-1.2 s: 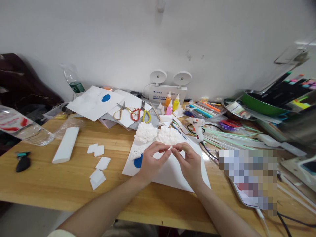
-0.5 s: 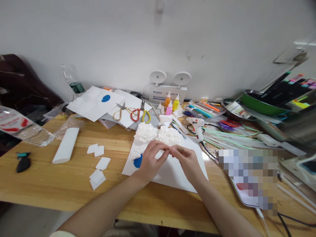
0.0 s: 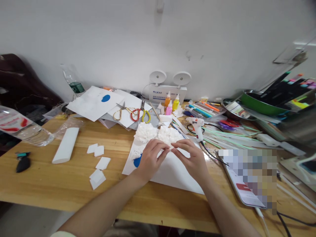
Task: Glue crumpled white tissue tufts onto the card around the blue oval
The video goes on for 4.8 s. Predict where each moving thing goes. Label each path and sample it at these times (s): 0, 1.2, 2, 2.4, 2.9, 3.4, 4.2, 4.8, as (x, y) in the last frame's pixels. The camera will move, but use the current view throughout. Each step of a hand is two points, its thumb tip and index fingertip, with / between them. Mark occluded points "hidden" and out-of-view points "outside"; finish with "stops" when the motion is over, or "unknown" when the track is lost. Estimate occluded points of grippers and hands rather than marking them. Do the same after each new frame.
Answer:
white hot glue gun: (197, 126) (197, 126) (199, 123) (211, 125) (197, 144) (193, 146) stops
small white tissue tuft: (171, 147) (171, 148) (166, 146) (161, 142) stops
left hand: (168, 150)/(170, 149) (170, 149)/(170, 150) (167, 146)/(166, 147) (162, 141)/(161, 141) stops
right hand: (173, 149)/(171, 147) (173, 149)/(173, 152) (194, 126)/(198, 128) (199, 132)/(199, 133) (187, 152)/(188, 161) (184, 155)/(185, 161) stops

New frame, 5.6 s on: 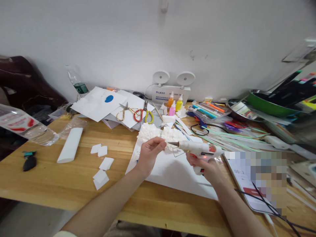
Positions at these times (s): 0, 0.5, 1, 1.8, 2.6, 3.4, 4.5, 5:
white hot glue gun: (198, 148) (199, 147) (205, 130) (202, 126) stops
small white tissue tuft: (166, 143) (166, 142) (162, 141) (159, 138) (148, 156) (147, 158) (147, 155) (145, 156)
left hand: (166, 142)/(165, 143) (166, 143)/(166, 143) (162, 141)/(162, 142) (158, 136)/(157, 136) (144, 154)/(146, 158) (146, 157)/(144, 158) (145, 156)/(142, 157) (143, 154)/(142, 156)
right hand: (190, 157)/(190, 160) (190, 156)/(191, 160) (199, 135)/(199, 133) (206, 131)/(211, 131) (226, 135)/(224, 132) stops

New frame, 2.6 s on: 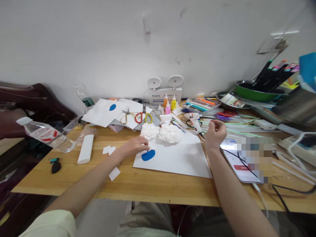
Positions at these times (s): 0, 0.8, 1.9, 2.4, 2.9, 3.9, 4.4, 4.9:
left hand: (147, 147)/(149, 151) (148, 150)/(147, 152) (148, 149)/(146, 151) (146, 149)/(146, 151) (148, 149)/(146, 150) (147, 148)/(146, 148) (147, 147)/(147, 142) (151, 159)/(150, 144)
right hand: (212, 123)/(211, 121) (214, 122)/(210, 121) (214, 122)/(210, 121) (212, 122)/(209, 121) (210, 123)/(207, 122) (210, 123)/(207, 121) (208, 124)/(206, 122) (204, 124)/(201, 123)

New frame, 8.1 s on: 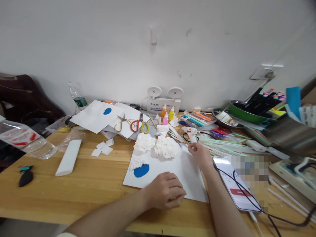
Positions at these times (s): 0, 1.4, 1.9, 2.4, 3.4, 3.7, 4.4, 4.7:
white tissue piece: hidden (168, 161) (163, 162) (163, 161) (162, 160) stops
left hand: (182, 196)/(187, 198) (167, 160)/(166, 165) (167, 161)/(167, 165) (166, 160)/(166, 161) (165, 159)/(167, 160) stops
right hand: (190, 147)/(189, 148) (173, 164)/(170, 161) (171, 160)/(171, 162) (170, 158)/(171, 161) (167, 160)/(168, 163) (167, 159)/(168, 161) (167, 158)/(167, 160) (166, 157)/(168, 159)

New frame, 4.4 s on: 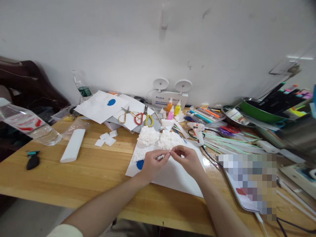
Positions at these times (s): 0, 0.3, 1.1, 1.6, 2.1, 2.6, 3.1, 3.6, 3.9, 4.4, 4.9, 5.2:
left hand: (170, 154)/(172, 154) (168, 152)/(170, 154) (168, 153)/(172, 150) (166, 150)/(167, 152) (167, 151)/(167, 152) (166, 151)/(166, 152) (166, 150)/(167, 152) (167, 152)/(170, 151) (168, 152)/(171, 150) (168, 151)/(169, 150) (167, 150)/(168, 151) (165, 149)/(167, 151)

